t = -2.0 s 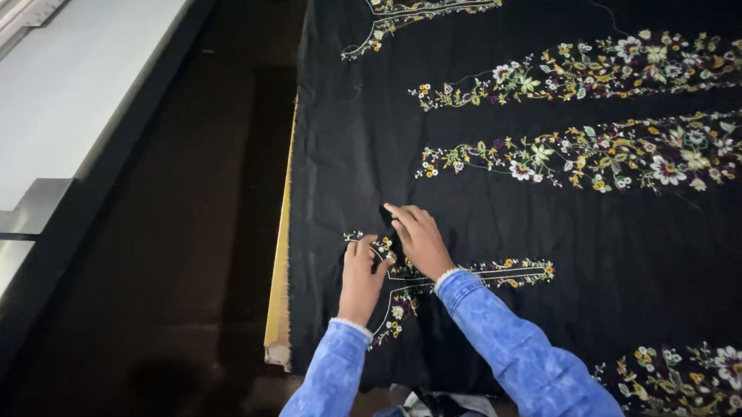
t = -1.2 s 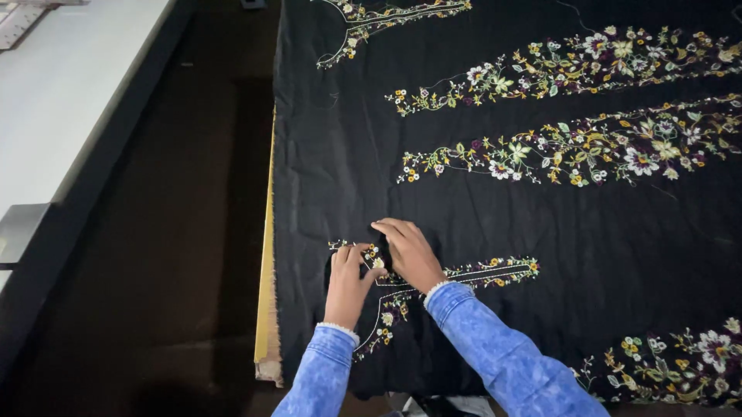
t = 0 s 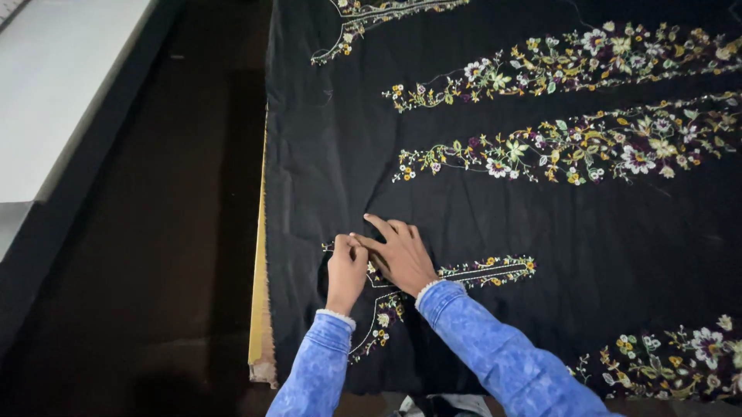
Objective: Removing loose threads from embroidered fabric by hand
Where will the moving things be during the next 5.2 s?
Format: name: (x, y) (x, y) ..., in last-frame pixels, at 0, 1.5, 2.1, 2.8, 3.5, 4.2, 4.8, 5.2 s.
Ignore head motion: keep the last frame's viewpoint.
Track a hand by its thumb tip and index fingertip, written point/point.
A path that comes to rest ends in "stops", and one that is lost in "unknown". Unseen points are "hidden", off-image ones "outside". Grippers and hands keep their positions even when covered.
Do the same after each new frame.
left hand: (360, 248)/(355, 247) (380, 270)/(374, 259) (364, 263)/(362, 259) (364, 259)/(349, 257) (354, 260)/(345, 263) (383, 278)/(383, 274) (396, 274)/(397, 270) (404, 282)/(395, 280)
right hand: (371, 253)/(359, 239) (380, 250)/(366, 239) (385, 248)/(371, 238) (388, 248)/(372, 238) (389, 250)/(371, 238) (416, 252)/(403, 235) stops

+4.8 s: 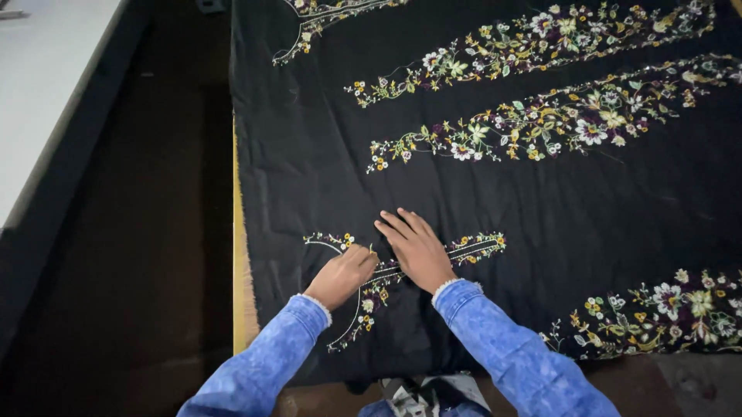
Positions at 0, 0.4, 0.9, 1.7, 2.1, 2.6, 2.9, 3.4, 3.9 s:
left hand: (373, 263)/(374, 259) (382, 270)/(373, 270) (390, 271)/(365, 261) (373, 256)/(375, 252) (365, 283)/(364, 276) (370, 268)/(371, 267) (374, 267)/(377, 262) (371, 264)/(371, 257) (369, 258)/(370, 256)
right hand: (389, 240)/(376, 224) (390, 242)/(372, 225) (397, 241)/(378, 221) (396, 242)/(376, 224) (397, 241)/(379, 220) (398, 246)/(379, 224) (403, 252)/(382, 236) (389, 258)/(378, 245) (385, 264)/(374, 250)

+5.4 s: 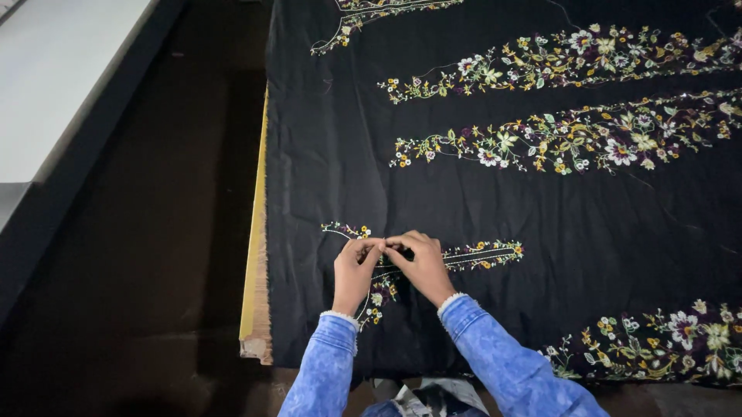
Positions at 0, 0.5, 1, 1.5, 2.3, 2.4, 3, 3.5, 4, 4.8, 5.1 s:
left hand: (383, 245)/(383, 242) (380, 246)/(381, 241) (390, 250)/(380, 238) (373, 244)/(377, 245) (389, 261)/(374, 250) (386, 258)/(379, 251) (390, 253)/(382, 252) (386, 261)/(394, 250) (350, 284)/(362, 272) (389, 249)/(388, 253) (377, 259)/(378, 256)
right hand: (385, 252)/(384, 244) (389, 251)/(388, 248) (389, 250)/(387, 247) (392, 250)/(391, 249) (392, 252)/(392, 251) (392, 252)/(391, 251) (403, 240)/(398, 236) stops

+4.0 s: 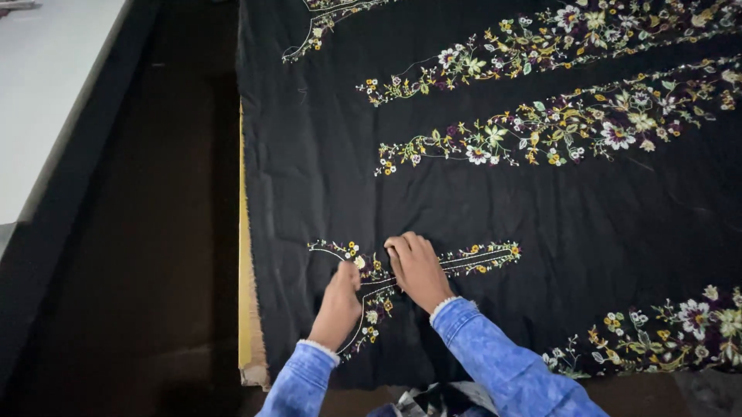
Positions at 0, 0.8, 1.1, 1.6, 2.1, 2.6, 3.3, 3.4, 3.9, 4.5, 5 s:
left hand: (344, 299)/(354, 286) (380, 260)/(380, 265) (370, 269)/(370, 267) (331, 264)/(333, 267) (198, 308)/(170, 289) (359, 277)/(362, 266) (262, 288)/(264, 285) (197, 302)/(191, 306) (388, 307)/(374, 280) (380, 290)/(354, 266) (472, 278)/(474, 271)
right hand: (391, 251)/(388, 250) (391, 254)/(388, 246) (391, 254)/(387, 248) (392, 252)/(386, 247) (394, 255)/(387, 248) (397, 260)/(387, 251) (398, 261)/(389, 252) (398, 261)/(389, 252) (409, 266)/(399, 252) (522, 265)/(528, 241) (528, 266)/(531, 239)

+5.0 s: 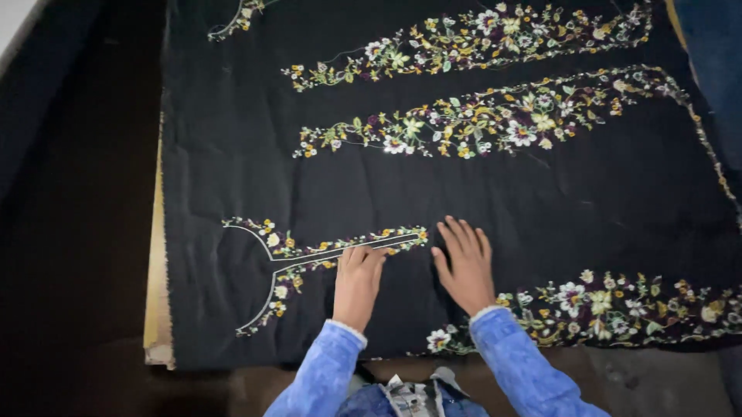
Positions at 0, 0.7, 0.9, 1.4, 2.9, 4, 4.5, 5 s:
black fabric with floral embroidery: (431, 155) (431, 155) (431, 155) (431, 155) (432, 144) (426, 134) stops
long loose white thread: hidden (565, 176) (565, 176) (565, 176) (565, 176) (565, 176) (562, 177) (558, 156)
left hand: (384, 260)/(386, 254) (389, 260)/(389, 260) (380, 248)/(382, 248) (394, 254)/(394, 251) (452, 194)/(421, 173) (403, 211)/(387, 193) (534, 182)/(534, 173) (536, 136)/(538, 135)
right hand: (434, 250)/(439, 225) (422, 243)/(423, 217) (423, 244)/(423, 217) (423, 244)/(424, 218) (569, 230)/(594, 205) (559, 219)/(558, 214) (565, 185)/(562, 183) (545, 184)/(538, 182)

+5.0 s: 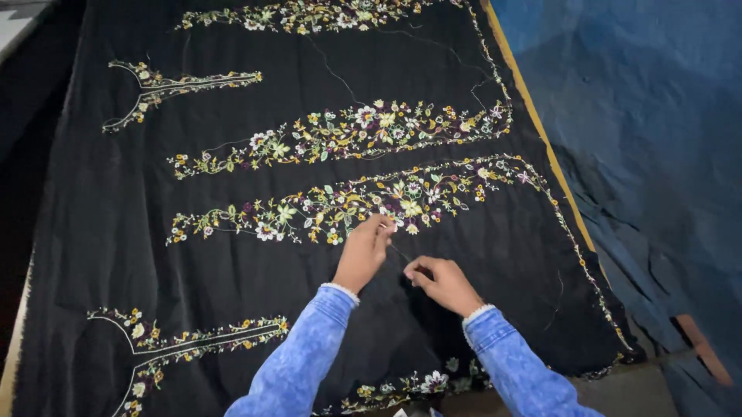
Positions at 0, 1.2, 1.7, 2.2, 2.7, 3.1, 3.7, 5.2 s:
long loose white thread: (400, 255) hidden hidden hidden (375, 254) (394, 269) stops
left hand: (391, 230)/(394, 229) (404, 250)/(406, 251) (341, 236)/(343, 231) (353, 241)/(362, 242) (308, 235)/(310, 235) (291, 243)/(290, 244) (296, 251)/(297, 246) (371, 223)/(367, 223)
right hand: (409, 275)/(405, 271) (432, 275)/(434, 254) (411, 244)/(404, 240) (388, 256)/(390, 227) (424, 242)/(430, 219) (492, 234)/(513, 216) (454, 235)/(461, 221) (393, 232)/(392, 216)

